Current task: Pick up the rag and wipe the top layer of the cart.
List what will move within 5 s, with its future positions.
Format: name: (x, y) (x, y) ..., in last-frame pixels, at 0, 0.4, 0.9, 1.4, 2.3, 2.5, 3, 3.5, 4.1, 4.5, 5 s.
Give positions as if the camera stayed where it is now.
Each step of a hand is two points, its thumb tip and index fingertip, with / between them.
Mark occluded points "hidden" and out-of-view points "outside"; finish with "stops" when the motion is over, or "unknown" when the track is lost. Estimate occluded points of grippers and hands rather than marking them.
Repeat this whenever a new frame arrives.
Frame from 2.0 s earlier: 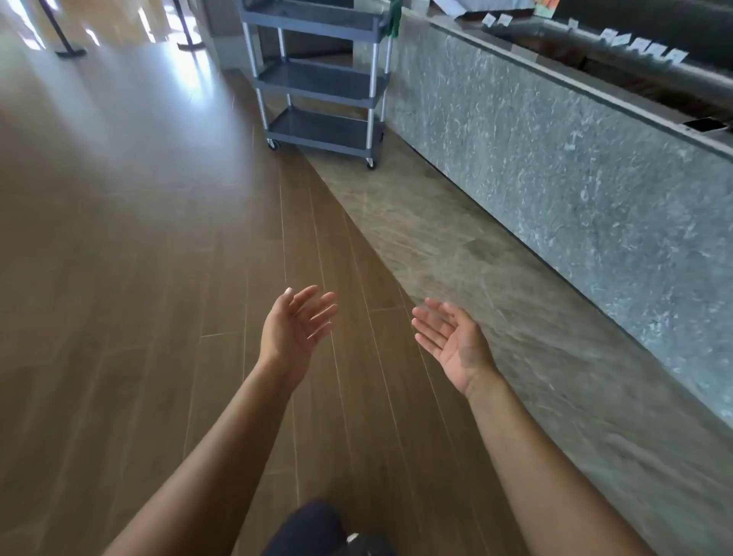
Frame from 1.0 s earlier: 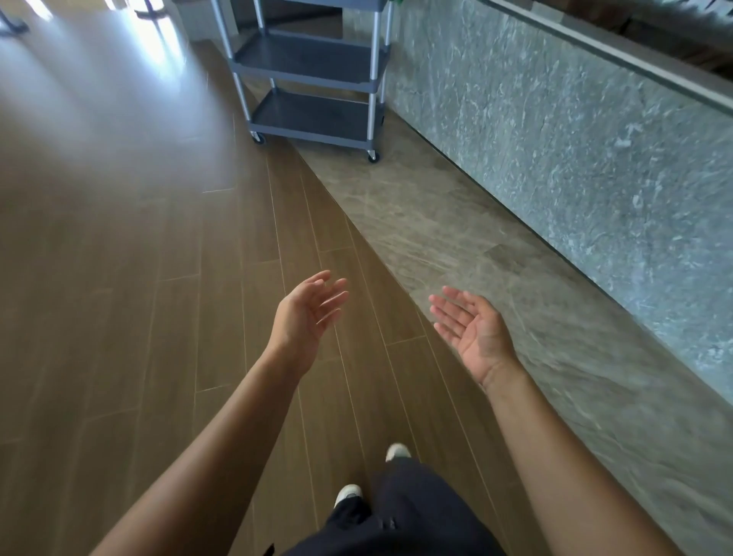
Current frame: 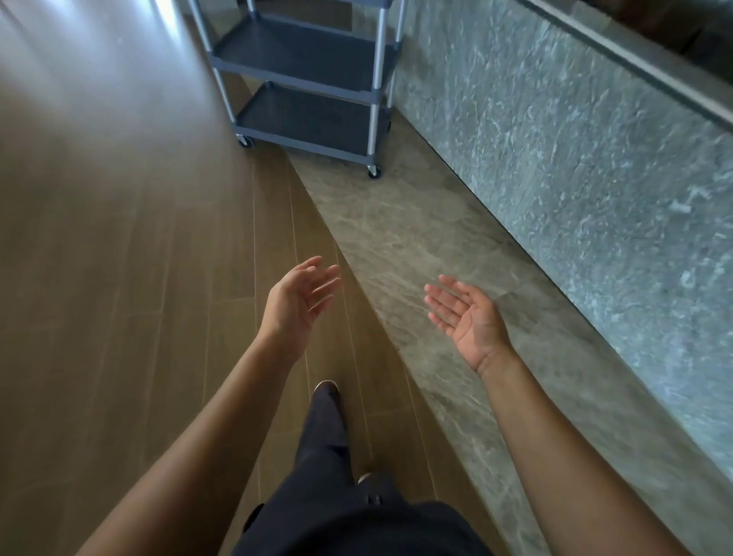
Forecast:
left hand: (313, 272)/(324, 259) (299, 181)/(309, 171) (317, 126)/(327, 121) (365, 58)/(372, 56) outside outside outside outside outside outside outside
right hand: (455, 285)/(436, 278) (417, 204)/(402, 199) (420, 146)/(408, 144) (452, 81)/(441, 80) (440, 20)/(432, 20) (438, 9)/(430, 9) outside outside outside outside outside

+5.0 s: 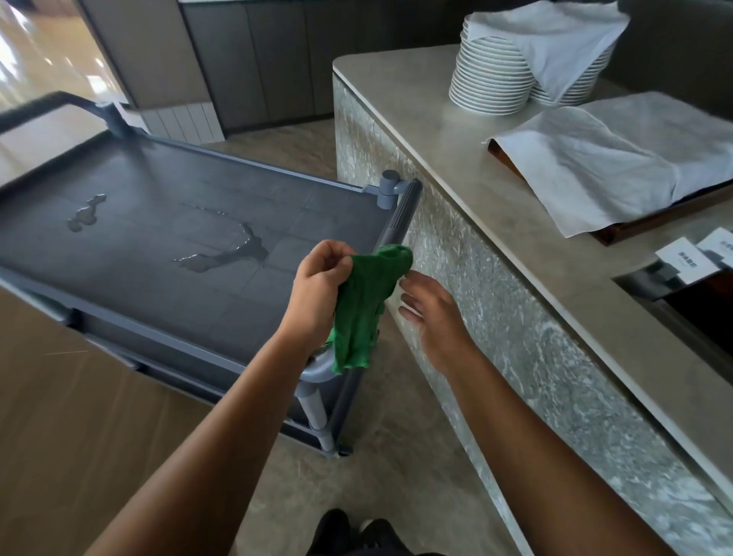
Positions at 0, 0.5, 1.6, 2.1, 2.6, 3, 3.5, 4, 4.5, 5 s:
green rag: (364, 300) (355, 294) (132, 355) (57, 340) (53, 274) (32, 249) (9, 229) (21, 214) (45, 194) (40, 205)
left hand: (347, 266)/(352, 263) (320, 254)/(323, 249) (34, 357)/(59, 311) outside outside outside outside outside (15, 196)/(16, 152) outside/(5, 159)
right hand: (402, 281)/(398, 274) (397, 270)/(386, 261) (106, 335)/(113, 314) (30, 310)/(46, 298) (41, 249)/(43, 239) (21, 222)/(25, 216) outside/(8, 201) outside (29, 168)/(24, 177) (12, 186)/(26, 175)

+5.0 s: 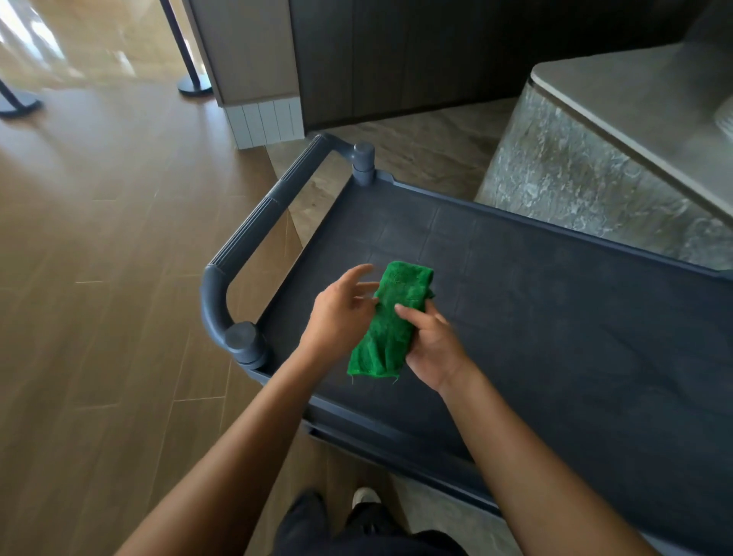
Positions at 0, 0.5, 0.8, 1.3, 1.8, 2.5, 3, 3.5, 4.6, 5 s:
green rag: (392, 319) (372, 320) (338, 296) (333, 360) (344, 325) (347, 336) (347, 336) (353, 284) (357, 262) (351, 320)
left hand: (361, 300)/(372, 264) (278, 288)/(297, 270) (281, 300)/(295, 276) (276, 306)/(296, 277) (281, 312)/(300, 279) (292, 288)/(299, 275) (291, 289)/(296, 278) (292, 289)/(299, 277) (291, 289)/(295, 282) (294, 288)/(302, 281)
right hand: (391, 306)/(389, 284) (371, 309)/(372, 288) (347, 326)/(340, 294) (310, 376)/(298, 364) (323, 325)/(311, 320) (319, 347)/(307, 343) (322, 342)/(310, 336) (337, 293)/(325, 285) (345, 264)/(337, 255) (318, 319)/(308, 316)

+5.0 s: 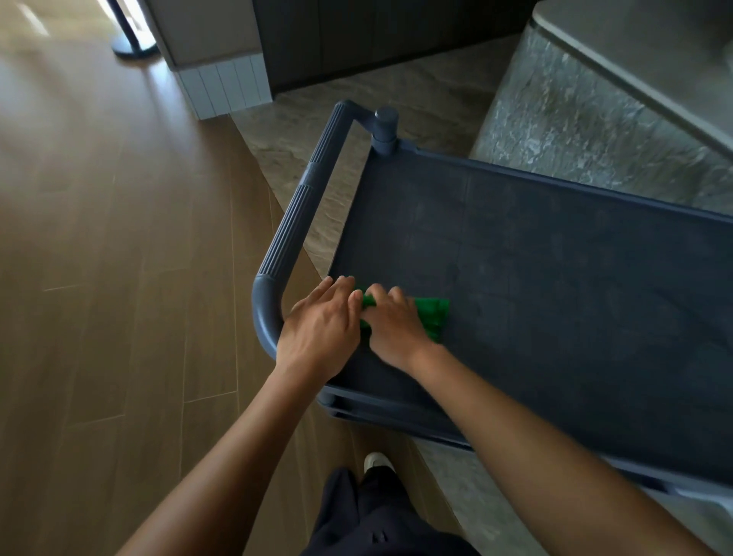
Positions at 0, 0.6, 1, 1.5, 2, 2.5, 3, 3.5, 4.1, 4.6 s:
green rag: (407, 314) (445, 375) (456, 375) (444, 297) (445, 278) (451, 382) (440, 271) (442, 318) (442, 314) (444, 276)
left hand: (355, 291)/(353, 279) (358, 323)/(349, 298) (403, 327)/(387, 297) (409, 333)/(388, 302) (401, 326)/(389, 298) (392, 327)/(386, 302) (393, 324)/(385, 299) (394, 321)/(386, 300) stops
right hand: (372, 318)/(357, 314) (440, 390)/(418, 381) (447, 391)/(431, 386) (437, 301)/(418, 291) (433, 286)/(417, 279) (444, 396)/(425, 397) (435, 276)/(419, 270) (438, 334)/(416, 328) (437, 315)/(420, 308) (433, 283)/(415, 275)

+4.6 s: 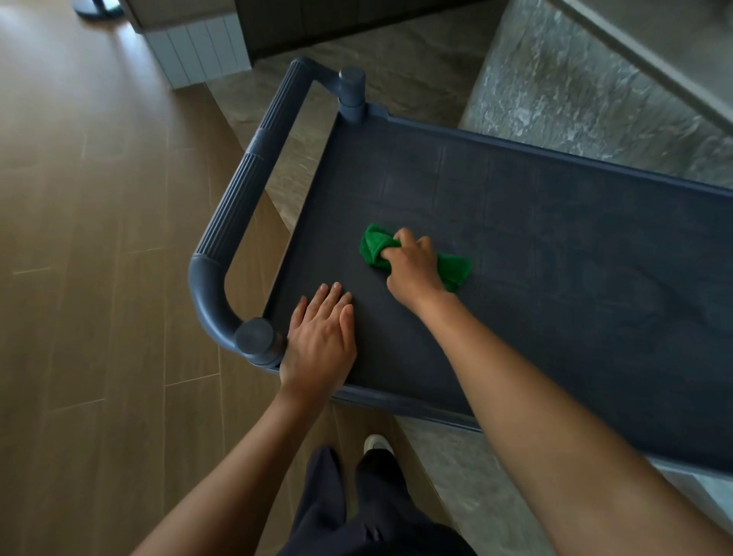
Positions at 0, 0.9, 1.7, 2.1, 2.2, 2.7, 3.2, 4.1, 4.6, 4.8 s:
green rag: (411, 259) (436, 361) (478, 353) (461, 260) (463, 238) (465, 311) (464, 321) (466, 314) (468, 309) (467, 250)
left hand: (347, 306)/(346, 285) (357, 310)/(351, 293) (408, 317)/(394, 291) (411, 315)/(396, 286) (410, 314)/(397, 286) (405, 309)/(397, 288) (408, 311)/(397, 288) (403, 309)/(395, 289) (409, 307)/(398, 285) (407, 304)/(397, 283)
right hand: (400, 266)/(382, 258) (436, 377)/(412, 371) (471, 358)/(447, 349) (458, 261)/(437, 252) (456, 243)/(436, 233) (458, 333)/(435, 324) (463, 332)/(441, 325) (461, 335)/(436, 326) (467, 321)/(444, 315) (465, 255)/(441, 244)

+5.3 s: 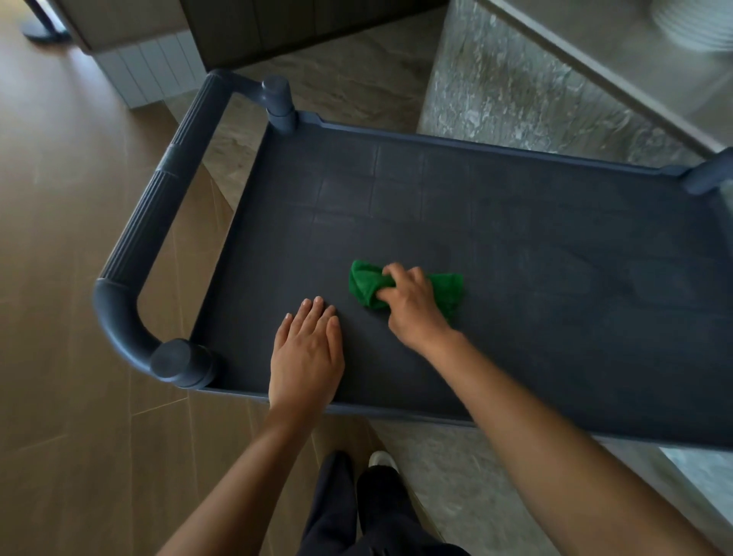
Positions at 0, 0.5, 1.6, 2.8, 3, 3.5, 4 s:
green rag: (404, 288) (414, 350) (490, 348) (447, 241) (451, 266) (444, 334) (435, 227)
left hand: (331, 319)/(328, 299) (333, 323)/(330, 301) (424, 324)/(410, 299) (416, 334)/(408, 301) (414, 334)/(408, 301) (405, 339)/(399, 295) (404, 341)/(401, 294)
right hand: (399, 306)/(379, 302) (407, 374)/(397, 364) (471, 374)/(474, 332) (443, 243)/(441, 214) (446, 282)/(440, 251) (454, 348)/(433, 318) (440, 230)/(430, 200)

